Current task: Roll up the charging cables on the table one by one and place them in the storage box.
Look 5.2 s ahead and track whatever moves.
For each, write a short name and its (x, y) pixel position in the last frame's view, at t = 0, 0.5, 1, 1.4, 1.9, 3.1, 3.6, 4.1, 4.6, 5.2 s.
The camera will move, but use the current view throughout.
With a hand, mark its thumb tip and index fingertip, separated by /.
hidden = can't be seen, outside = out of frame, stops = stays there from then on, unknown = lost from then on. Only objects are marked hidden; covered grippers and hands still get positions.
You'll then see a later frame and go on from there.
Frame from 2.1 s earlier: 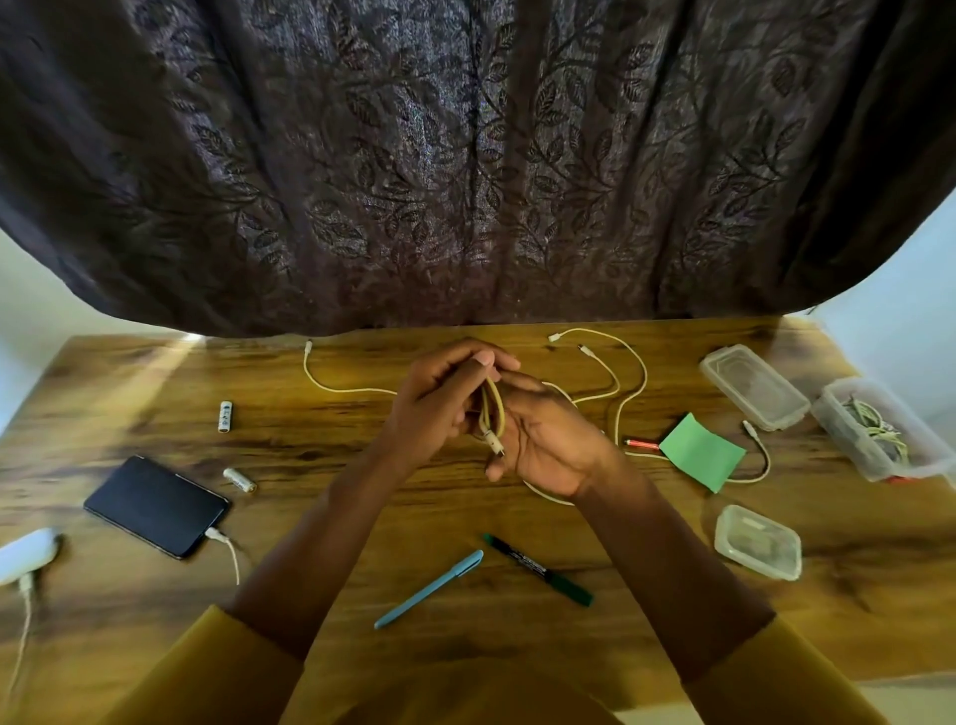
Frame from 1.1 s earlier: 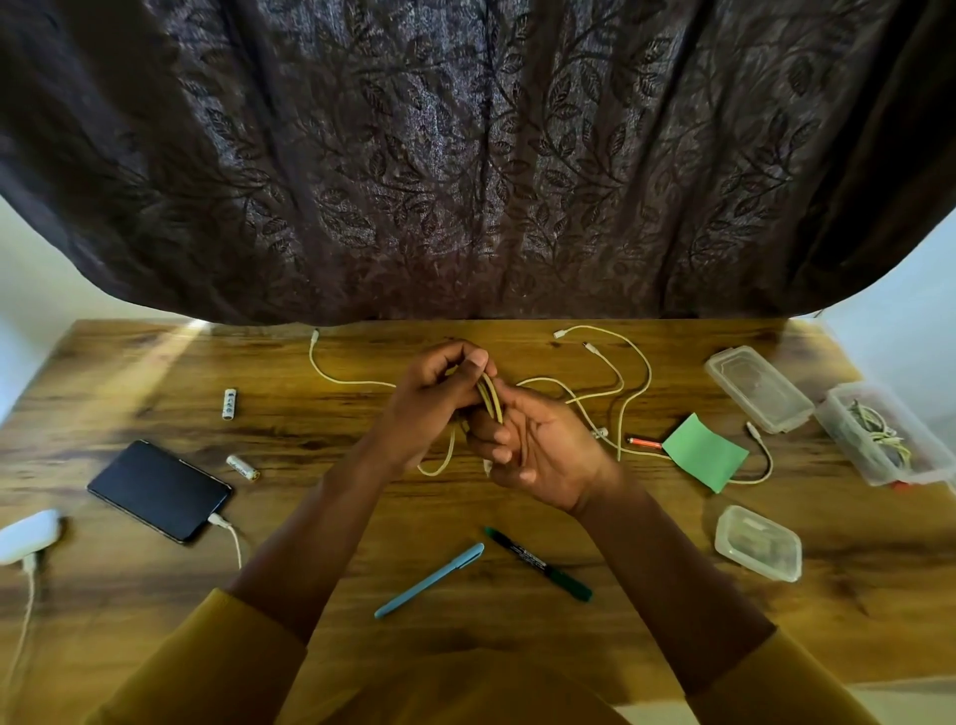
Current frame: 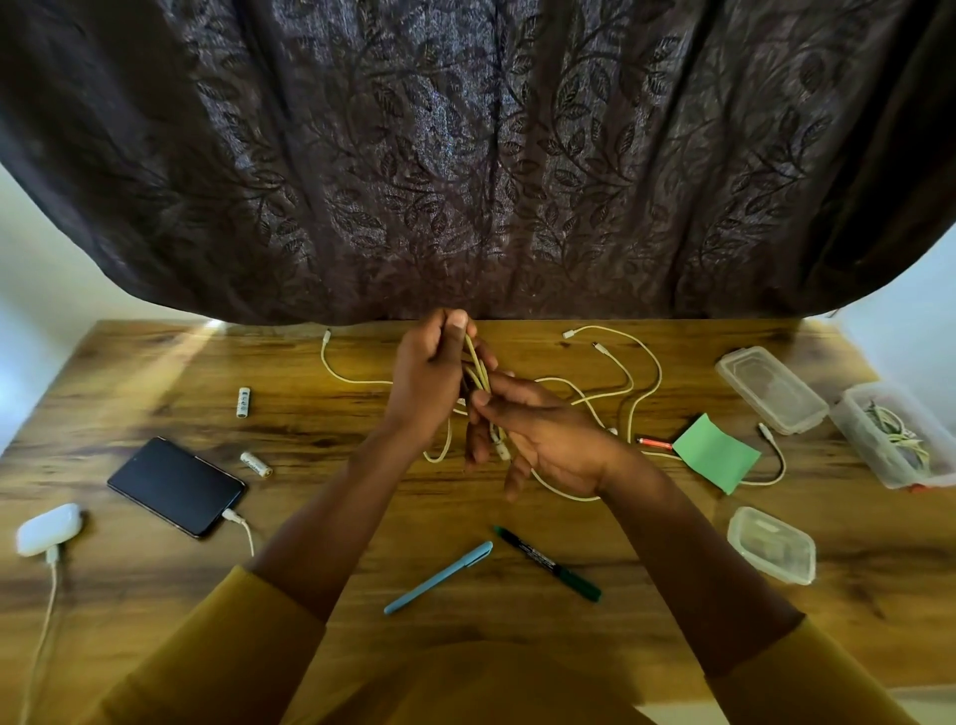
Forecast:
yellow charging cable: (478, 374) (473, 382) (478, 382) (478, 380) (483, 369) (475, 381) (537, 331) (528, 356) (477, 406) (519, 335)
left hand: (457, 313)/(477, 338) (452, 322)/(471, 343) (453, 317)/(473, 338) (458, 314)/(478, 338) (458, 321)/(477, 342) (453, 305)/(480, 313) (483, 401)/(504, 402) (502, 420)/(499, 416) (479, 364)/(455, 358) (476, 386)/(498, 397)
right hand: (474, 395)/(461, 407) (461, 398)/(433, 392) (473, 401)/(443, 400) (470, 396)/(462, 414) (478, 379)/(467, 414) (458, 396)/(445, 424) (536, 314)/(511, 274) (511, 355)/(501, 316) (486, 363)/(440, 419) (525, 306)/(495, 282)

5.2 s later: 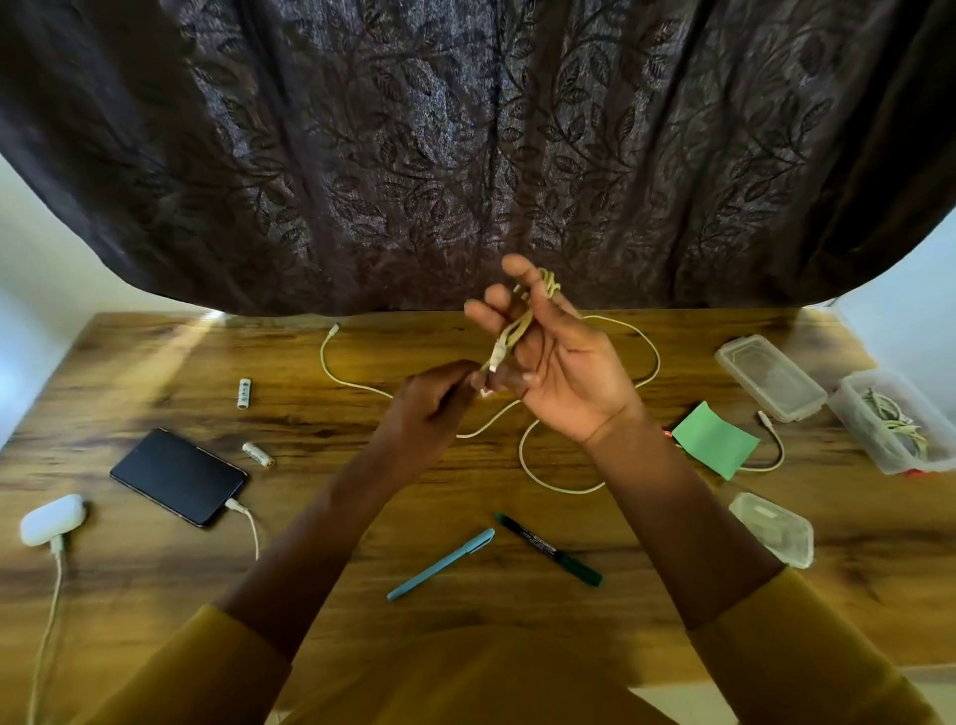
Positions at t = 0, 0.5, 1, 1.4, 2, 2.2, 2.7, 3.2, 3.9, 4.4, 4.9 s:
yellow charging cable: (520, 321) (520, 317) (526, 352) (496, 394) (481, 376) (486, 375) (483, 372) (499, 405) (445, 356) (442, 365) (482, 423)
left hand: (477, 373)/(499, 384) (489, 378)/(503, 378) (510, 427)/(528, 437) (475, 342)/(484, 335) (467, 348)/(475, 367) (465, 372)/(477, 352) (441, 331)/(477, 332) (473, 365)/(458, 394) (411, 337)/(415, 380) (410, 344)/(415, 379) (458, 374)/(448, 418)
right hand: (526, 292)/(496, 268) (496, 325)/(482, 295) (543, 317)/(522, 291) (495, 351)/(458, 381) (480, 349)/(494, 403) (485, 346)/(507, 397) (482, 347)/(508, 395) (479, 346)/(471, 423) (465, 359)/(483, 350) (453, 378)/(458, 372) (483, 352)/(479, 345)

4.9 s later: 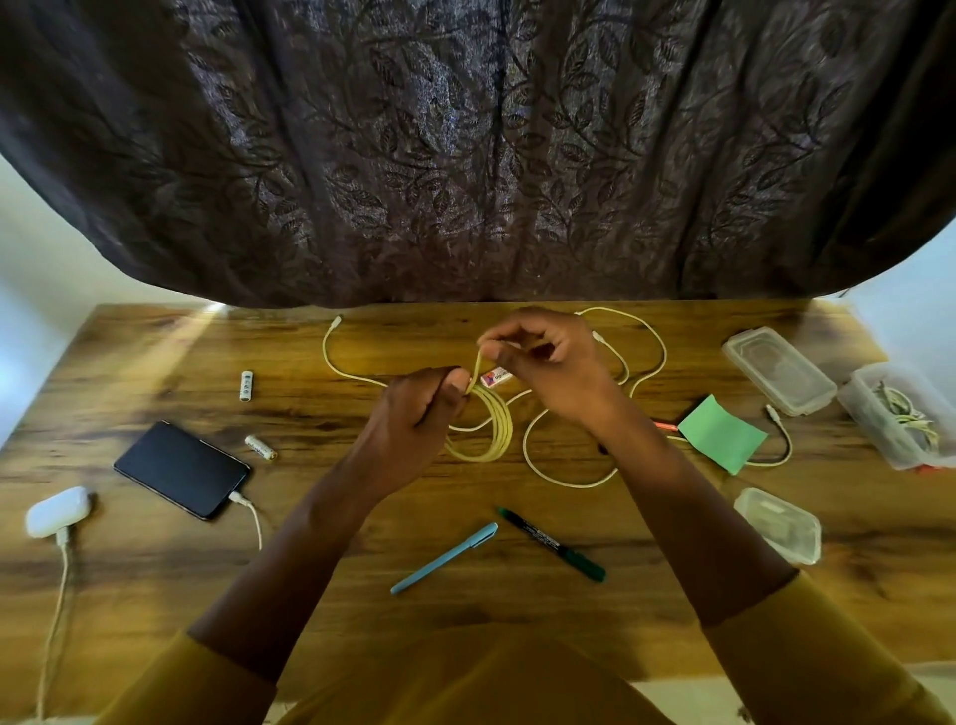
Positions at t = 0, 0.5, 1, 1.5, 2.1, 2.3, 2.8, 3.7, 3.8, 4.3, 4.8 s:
yellow charging cable: (485, 419) (482, 391) (485, 404) (480, 394) (467, 396) (462, 386) (462, 379) (475, 395) (477, 397) (478, 402) (476, 391)
left hand: (461, 369)/(451, 414) (441, 342)/(454, 391) (450, 353)/(450, 389) (444, 353)/(442, 393) (431, 342)/(432, 391) (420, 335)/(424, 386) (424, 335)/(431, 381) (435, 359)/(450, 376) (429, 376)/(442, 384) (443, 387)/(453, 383) (468, 400)/(457, 362)
right hand: (486, 346)/(482, 339) (476, 389)/(460, 362) (481, 369)/(469, 366) (488, 362)/(476, 365) (488, 378)/(479, 372) (485, 381)/(467, 367) (472, 375)/(466, 357) (491, 373)/(480, 365) (495, 380)/(482, 370) (487, 383)/(479, 374) (492, 369)/(482, 361)

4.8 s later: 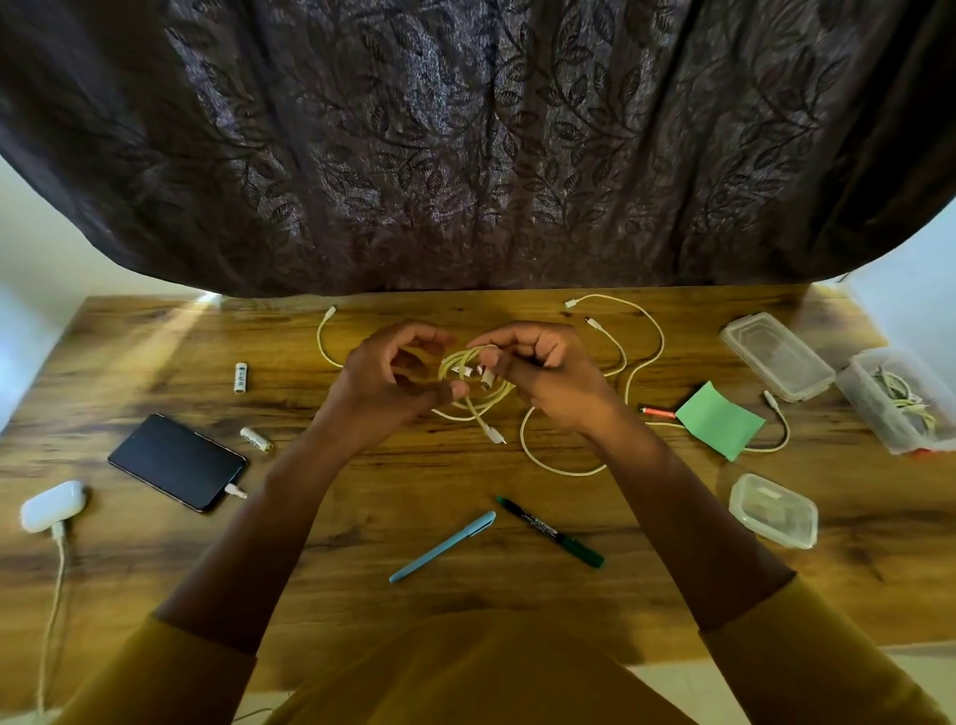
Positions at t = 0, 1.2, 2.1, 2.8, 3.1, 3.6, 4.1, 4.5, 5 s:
yellow charging cable: (472, 380) (470, 387) (473, 368) (465, 380) (469, 377) (482, 384) (533, 400) (589, 401) (626, 403)
left hand: (464, 389)/(452, 350) (438, 361)/(436, 327) (465, 356)/(465, 366) (453, 370)/(450, 360) (460, 371)/(455, 359) (460, 377)/(462, 361) (506, 394)/(509, 376) (564, 388)/(571, 373) (592, 397)/(601, 384)
right hand: (488, 357)/(478, 350) (494, 374)/(484, 364) (499, 352)/(492, 341) (487, 370)/(484, 364) (496, 367)/(492, 355) (511, 380)/(503, 369) (577, 408)/(563, 388) (635, 402)/(630, 393) (673, 409)/(662, 398)

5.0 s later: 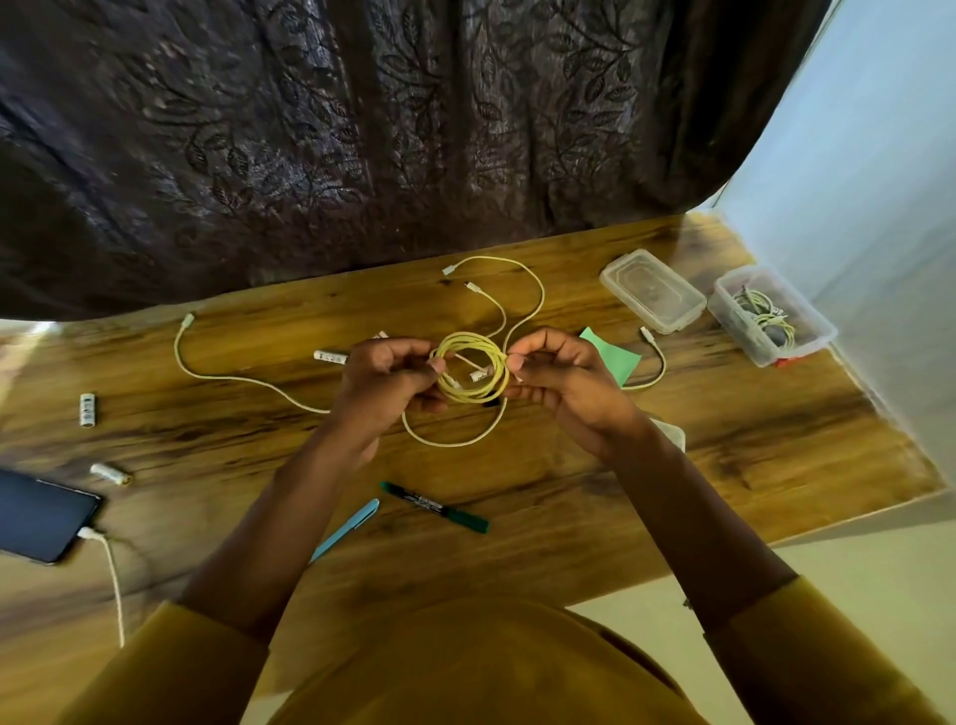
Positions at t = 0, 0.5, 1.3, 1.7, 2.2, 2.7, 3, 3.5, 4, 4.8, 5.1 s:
yellow charging cable: (471, 368) (485, 352) (555, 329) (646, 330) (769, 310) (786, 286) (757, 295) (750, 290) (758, 288) (752, 301) (752, 301)
left hand: (439, 367)/(446, 351) (464, 356)/(468, 341) (539, 326)/(534, 308) (623, 317)/(618, 305) (743, 320)/(746, 286) (754, 323)/(768, 282) (759, 317)/(758, 285) (756, 323)/(746, 289) (743, 318)/(746, 280) (437, 436)/(433, 398) (326, 469)/(322, 431)
right hand: (510, 366)/(505, 355) (518, 343)/(507, 333) (577, 331)/(575, 325) (669, 330)/(665, 331) (788, 321)/(792, 328) (799, 281)/(813, 278) (774, 288)/(777, 289) (759, 322)/(749, 308) (769, 299)/(759, 294) (487, 373)/(476, 356) (351, 400)/(347, 382)

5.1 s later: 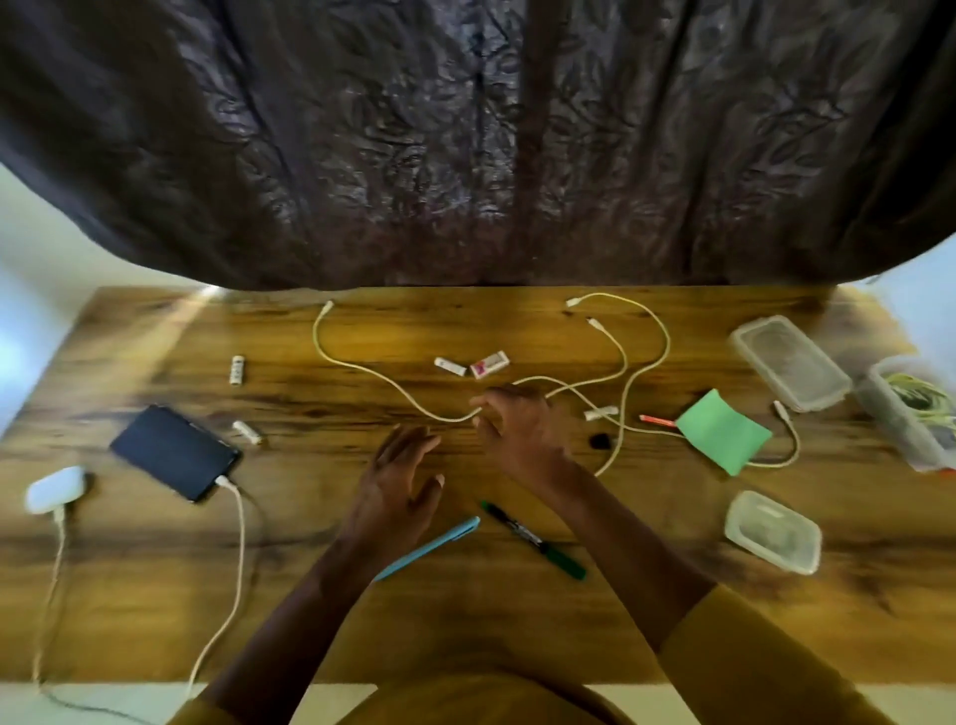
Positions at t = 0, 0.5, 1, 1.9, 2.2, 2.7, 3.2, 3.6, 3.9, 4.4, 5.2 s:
pale yellow charging cable: (463, 419) (425, 408) (426, 460) (451, 460) (462, 437) (541, 398) (558, 390) (554, 375) (563, 389) (544, 425) (617, 341)
left hand: (439, 478)/(437, 439) (355, 454)/(356, 429) (315, 371)/(341, 366) (437, 399)/(422, 445) (496, 373)/(450, 421) (521, 402)/(532, 401) (518, 407)/(523, 398) (536, 434)/(540, 427) (548, 446)/(558, 454) (548, 418)/(540, 408) (553, 394)/(558, 380)
right hand: (473, 416)/(470, 398) (404, 405)/(392, 390) (428, 463)/(413, 453) (472, 391)/(460, 442) (430, 506)/(441, 550) (532, 414)/(525, 435) (537, 395)/(521, 406) (584, 343)/(525, 376) (552, 352)/(531, 381) (506, 472)/(519, 492) (556, 368)/(557, 354)

